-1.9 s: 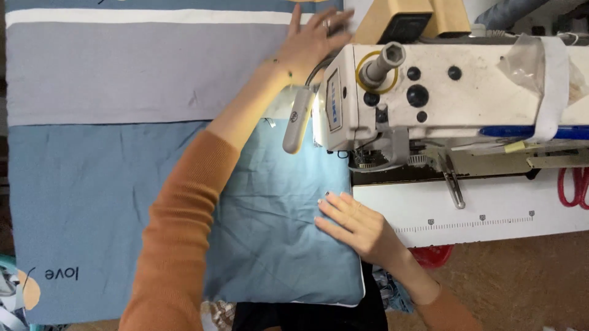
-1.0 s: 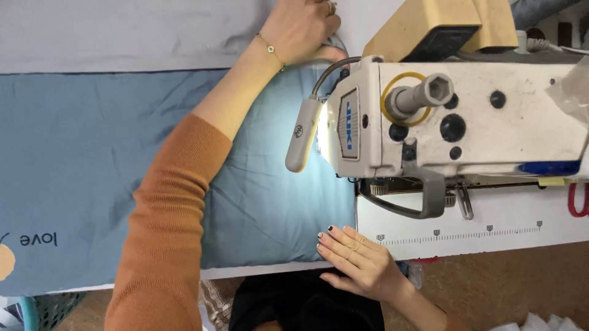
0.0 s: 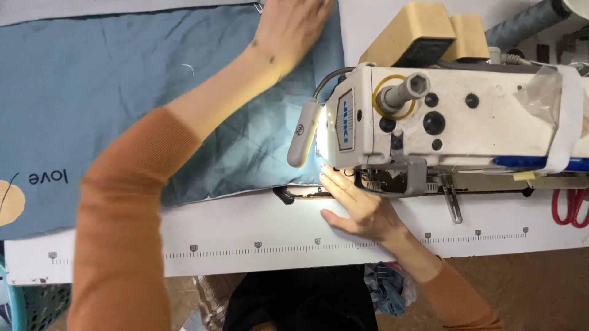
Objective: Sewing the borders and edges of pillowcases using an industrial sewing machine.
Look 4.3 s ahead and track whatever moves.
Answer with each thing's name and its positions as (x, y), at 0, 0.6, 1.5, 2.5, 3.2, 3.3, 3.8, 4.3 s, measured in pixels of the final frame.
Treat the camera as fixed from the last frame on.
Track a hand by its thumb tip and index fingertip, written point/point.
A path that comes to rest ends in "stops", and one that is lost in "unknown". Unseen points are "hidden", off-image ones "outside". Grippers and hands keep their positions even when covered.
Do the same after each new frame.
blue and grey striped pillowcase: (161, 64) (161, 92) (155, 102) (173, 219) (160, 202) (186, 223) (177, 228) hidden
right hand: (320, 207)/(322, 178) (321, 203)/(322, 174) (326, 198)/(326, 182) (325, 322)/(313, 304) (329, 293)/(313, 287) (332, 273)/(312, 271) (344, 257)/(351, 268) (347, 266)/(348, 267)

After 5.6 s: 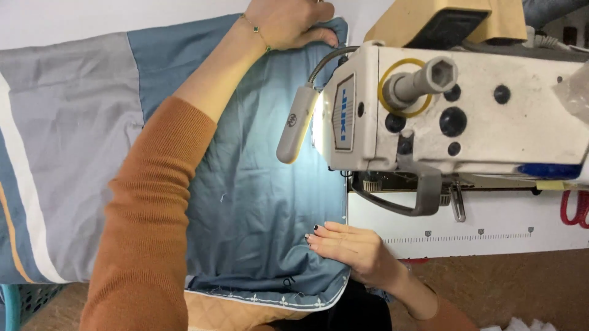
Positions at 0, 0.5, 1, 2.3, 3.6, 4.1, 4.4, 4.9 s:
blue and grey striped pillowcase: (193, 165) (148, 119) (156, 148) (146, 184) (154, 188) (156, 214) (145, 219) (153, 199)
right hand: (332, 255)/(315, 247) (325, 211)/(308, 200) (328, 198)/(304, 206) (351, 257)/(344, 246) (395, 260)/(375, 271) (346, 250)/(332, 243) (330, 267)/(334, 272) (338, 264)/(346, 263)

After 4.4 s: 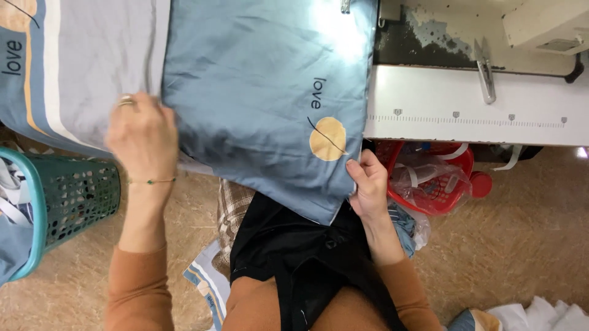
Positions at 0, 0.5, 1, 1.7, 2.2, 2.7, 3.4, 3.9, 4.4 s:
blue and grey striped pillowcase: (175, 83) (183, 63) (181, 70) (194, 78) (195, 82) (200, 82) (193, 83) (205, 88) (189, 30)
left hand: (151, 107)/(142, 108) (131, 116)/(131, 120) (129, 120)/(128, 122) (134, 119)/(129, 117) (133, 119)/(128, 118) (133, 118)/(127, 117) (134, 117)/(127, 117) (170, 75)/(166, 71) outside
right hand: (350, 159)/(355, 166) (358, 160)/(367, 159) (401, 143)/(394, 150) (380, 189)/(380, 196) (358, 189)/(362, 194) (356, 188)/(360, 190) (378, 191)/(379, 195) (363, 158)/(367, 151) (364, 161)/(347, 159)

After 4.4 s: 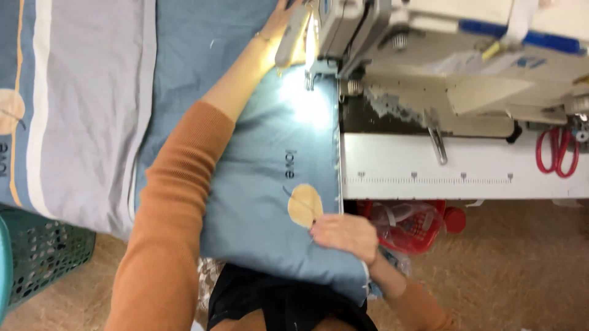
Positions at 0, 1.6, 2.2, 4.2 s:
blue and grey striped pillowcase: (161, 115) (173, 67) (156, 90) (161, 17)
right hand: (326, 240)/(311, 236) (318, 165)/(307, 158) (323, 184)/(306, 180) (307, 139)/(310, 114)

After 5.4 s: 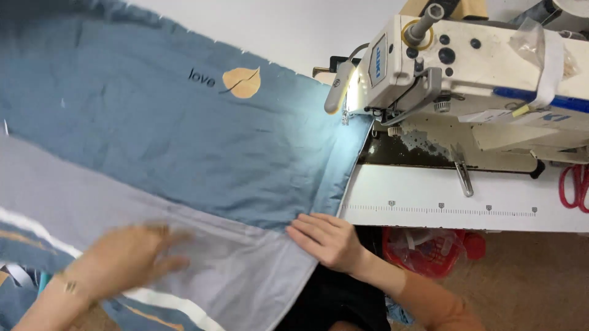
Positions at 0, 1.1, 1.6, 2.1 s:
blue and grey striped pillowcase: (152, 170) (224, 173) (233, 160) (233, 155)
left hand: (185, 262)/(187, 241) (343, 85)/(339, 84) (345, 71)/(342, 74) (349, 67)/(341, 65)
right hand: (298, 232)/(290, 229) (354, 235)/(341, 227) (353, 226)/(342, 217) (349, 216)/(340, 208)

